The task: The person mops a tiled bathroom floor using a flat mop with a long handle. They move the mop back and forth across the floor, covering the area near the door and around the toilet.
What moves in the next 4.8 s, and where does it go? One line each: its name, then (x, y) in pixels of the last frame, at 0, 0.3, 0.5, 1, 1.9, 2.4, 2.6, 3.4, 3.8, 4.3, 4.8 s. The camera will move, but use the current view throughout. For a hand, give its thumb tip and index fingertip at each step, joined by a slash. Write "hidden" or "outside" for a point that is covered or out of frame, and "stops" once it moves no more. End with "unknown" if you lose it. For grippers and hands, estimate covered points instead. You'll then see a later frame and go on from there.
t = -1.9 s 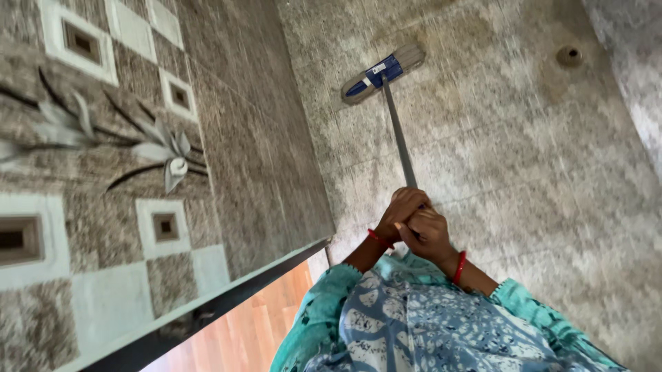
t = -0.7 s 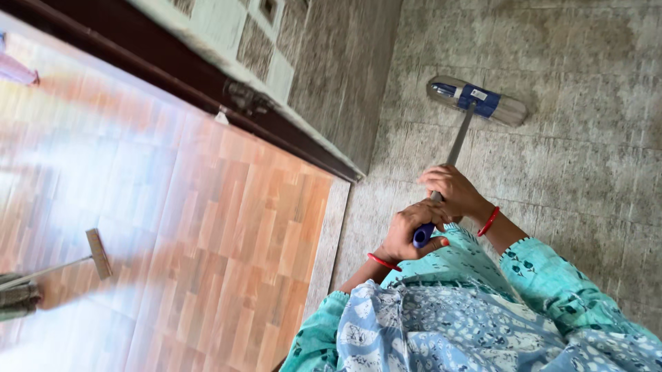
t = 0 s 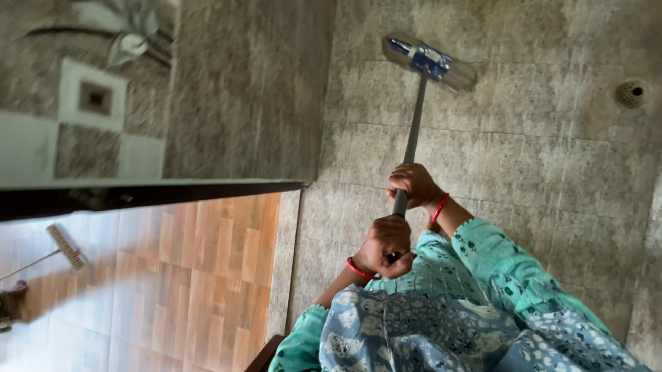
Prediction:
blue and grey flat mop with long handle: (425, 72) (426, 38) (427, 51) (492, 112) (604, 15) (603, 116) (572, 177) (460, 284) (534, 212) outside (563, 200)
left hand: (410, 254)/(395, 255) (445, 227)/(434, 226) (434, 233)/(426, 234) (442, 288)/(428, 287) (552, 227)/(538, 224) (507, 286)/(492, 281) (486, 330)/(470, 319) (425, 371)/outside (434, 328)/(440, 324) (500, 226)/(509, 220) (434, 307)/(445, 303)
right hand: (389, 192)/(400, 190) (417, 173)/(422, 169) (410, 186)/(416, 181) (419, 237)/(429, 224) (514, 179)/(528, 173) (487, 225)/(504, 232) (463, 260)/(482, 267) outside outside (480, 253)/(481, 262) (394, 344)/(395, 357)

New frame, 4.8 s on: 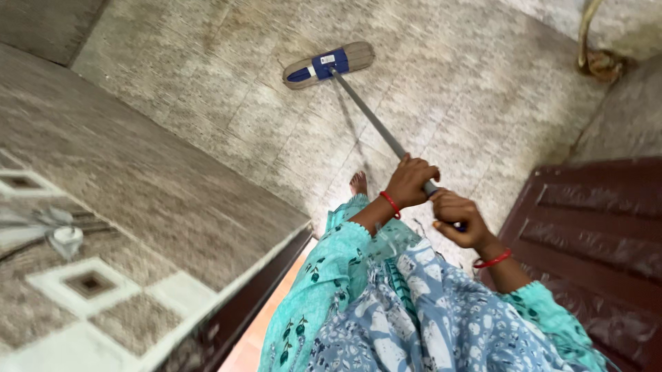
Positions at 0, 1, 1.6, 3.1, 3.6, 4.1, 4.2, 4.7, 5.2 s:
blue and grey flat mop with long handle: (334, 72) (338, 7) (333, 40) (334, 19) (344, 110) (349, 147) (344, 133) (324, 52) (334, 116)
left hand: (439, 192)/(435, 181) (415, 144)/(416, 135) (396, 177)/(394, 170) (394, 167)/(401, 152) (433, 248)/(437, 233) (465, 293)/(467, 279) (469, 279)/(470, 263) (431, 169)/(432, 150) (465, 212)/(457, 196)
right hand: (434, 222)/(450, 226) (404, 144)/(413, 147) (385, 194)/(398, 197) (390, 165)/(393, 165) (424, 268)/(428, 268) (460, 340)/(472, 337) (462, 319)/(474, 317) (418, 170)/(434, 169) (454, 235)/(473, 234)

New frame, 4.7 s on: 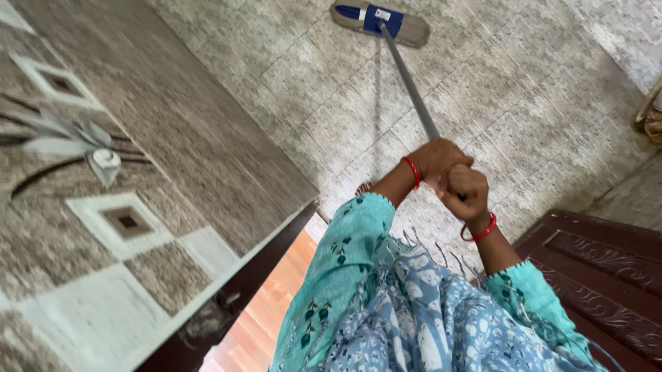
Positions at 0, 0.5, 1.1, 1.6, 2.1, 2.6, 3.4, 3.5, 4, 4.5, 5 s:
blue and grey flat mop with long handle: (384, 29) (372, 105) (344, 164) (319, 81) (326, 112) (369, 168) (335, 68) (335, 73) (406, 143) (409, 117) (404, 9)
left hand: (448, 189)/(457, 170) (467, 242)/(466, 224) (496, 294)/(504, 274) (429, 212)/(433, 198) (434, 238)/(435, 224) (525, 313)/(531, 297) (447, 210)/(447, 202) (451, 220)/(452, 208) (529, 320)/(544, 309) (478, 317)/(485, 311) (443, 177)/(444, 170)
right hand: (441, 191)/(457, 195) (455, 269)/(474, 273) (502, 353)/(511, 345) (414, 235)/(429, 231) (420, 257)/(437, 257) (534, 363)/(550, 362) (436, 239)/(447, 243) (440, 247)/(452, 250) (535, 354)/(557, 370) (477, 348)/(494, 360) (433, 191)/(444, 197)

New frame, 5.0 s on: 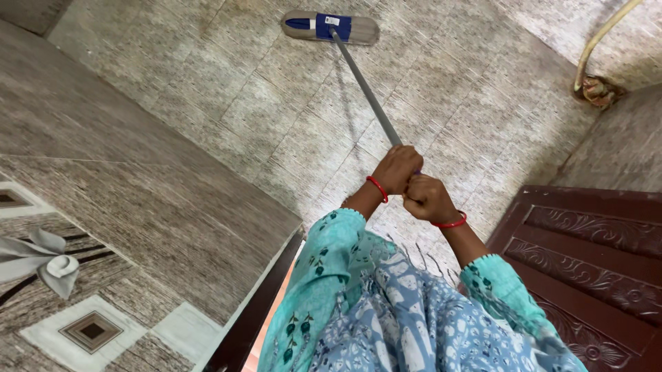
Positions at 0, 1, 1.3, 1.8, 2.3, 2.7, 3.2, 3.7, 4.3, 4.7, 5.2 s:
blue and grey flat mop with long handle: (335, 36) (394, 151) (387, 72) outside (378, 107) (389, 122) (356, 18) (355, 108) (353, 106) outside (344, 10)
left hand: (415, 178)/(414, 172) (467, 327)/(474, 316) (453, 252)/(459, 244) (416, 168)/(414, 164) (456, 264)/(453, 257) (465, 287)/(471, 281) (412, 182)/(412, 175) (429, 256)/(431, 248) (422, 265)/(429, 257) (396, 141)/(399, 133) (400, 169)/(403, 159)
right hand: (406, 197)/(416, 201) outside (450, 276)/(470, 287) (396, 187)/(411, 192) (446, 300)/(469, 306) (467, 330)/(497, 342) (396, 199)/(421, 201) (419, 302)/(444, 305) (417, 307)/(436, 316) (383, 145)/(400, 151) (382, 184)/(399, 192)

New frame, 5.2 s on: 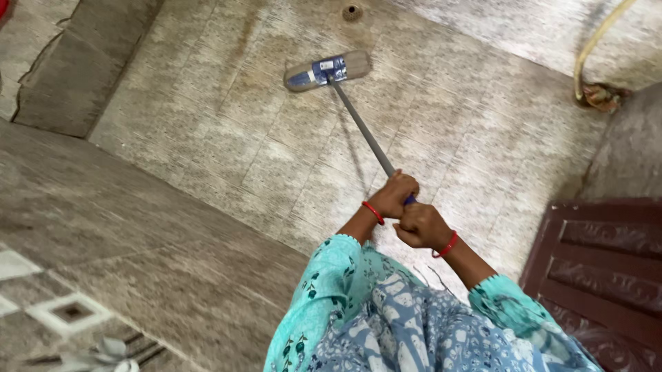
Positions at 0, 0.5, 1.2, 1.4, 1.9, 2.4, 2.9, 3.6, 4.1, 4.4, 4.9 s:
blue and grey flat mop with long handle: (333, 81) (393, 192) (377, 74) (378, 56) (419, 160) (456, 216) (464, 90) (510, 213) (556, 261) (570, 163) (594, 99)
left hand: (411, 207)/(412, 197) (510, 361)/(512, 350) (432, 225)/(437, 218) (437, 197)/(437, 191) (492, 338)/(503, 330) outside (461, 267)/(467, 261) outside outside (505, 346)/(527, 347) (511, 251)/(523, 245)
right hand: (396, 228)/(414, 233) outside (423, 238)/(439, 246) (422, 206)/(439, 215) (491, 366)/outside outside (452, 274)/(466, 289) outside outside (519, 363)/outside (509, 257)/(515, 268)

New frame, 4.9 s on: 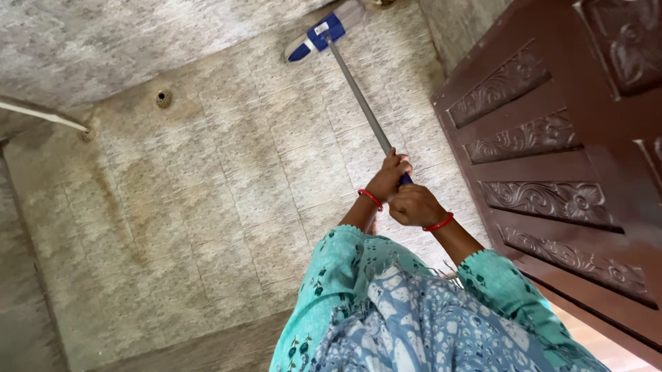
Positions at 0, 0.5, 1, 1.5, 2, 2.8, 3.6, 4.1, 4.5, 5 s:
blue and grey flat mop with long handle: (330, 42) (393, 151) (400, 127) (372, 40) (387, 130) (342, 163) (336, 172) (362, 254) (302, 171) (270, 134)
left hand: (407, 184)/(409, 173) (486, 303)/(499, 294) (488, 307)/(481, 297) (447, 200)/(450, 195) (479, 261)/(480, 253) (455, 287)/(453, 283) (442, 268)/(436, 261) (517, 370)/(530, 356) (443, 294)/(441, 285) (392, 237)/(387, 231)
right hand: (392, 207)/(403, 211) (492, 347)/(512, 363) (468, 338)/(493, 352) (434, 212)/(443, 218) (481, 304)/(499, 313) (450, 332)/(479, 340) (432, 316)/(456, 316) outside (433, 332)/(457, 333) (376, 269)/(394, 268)

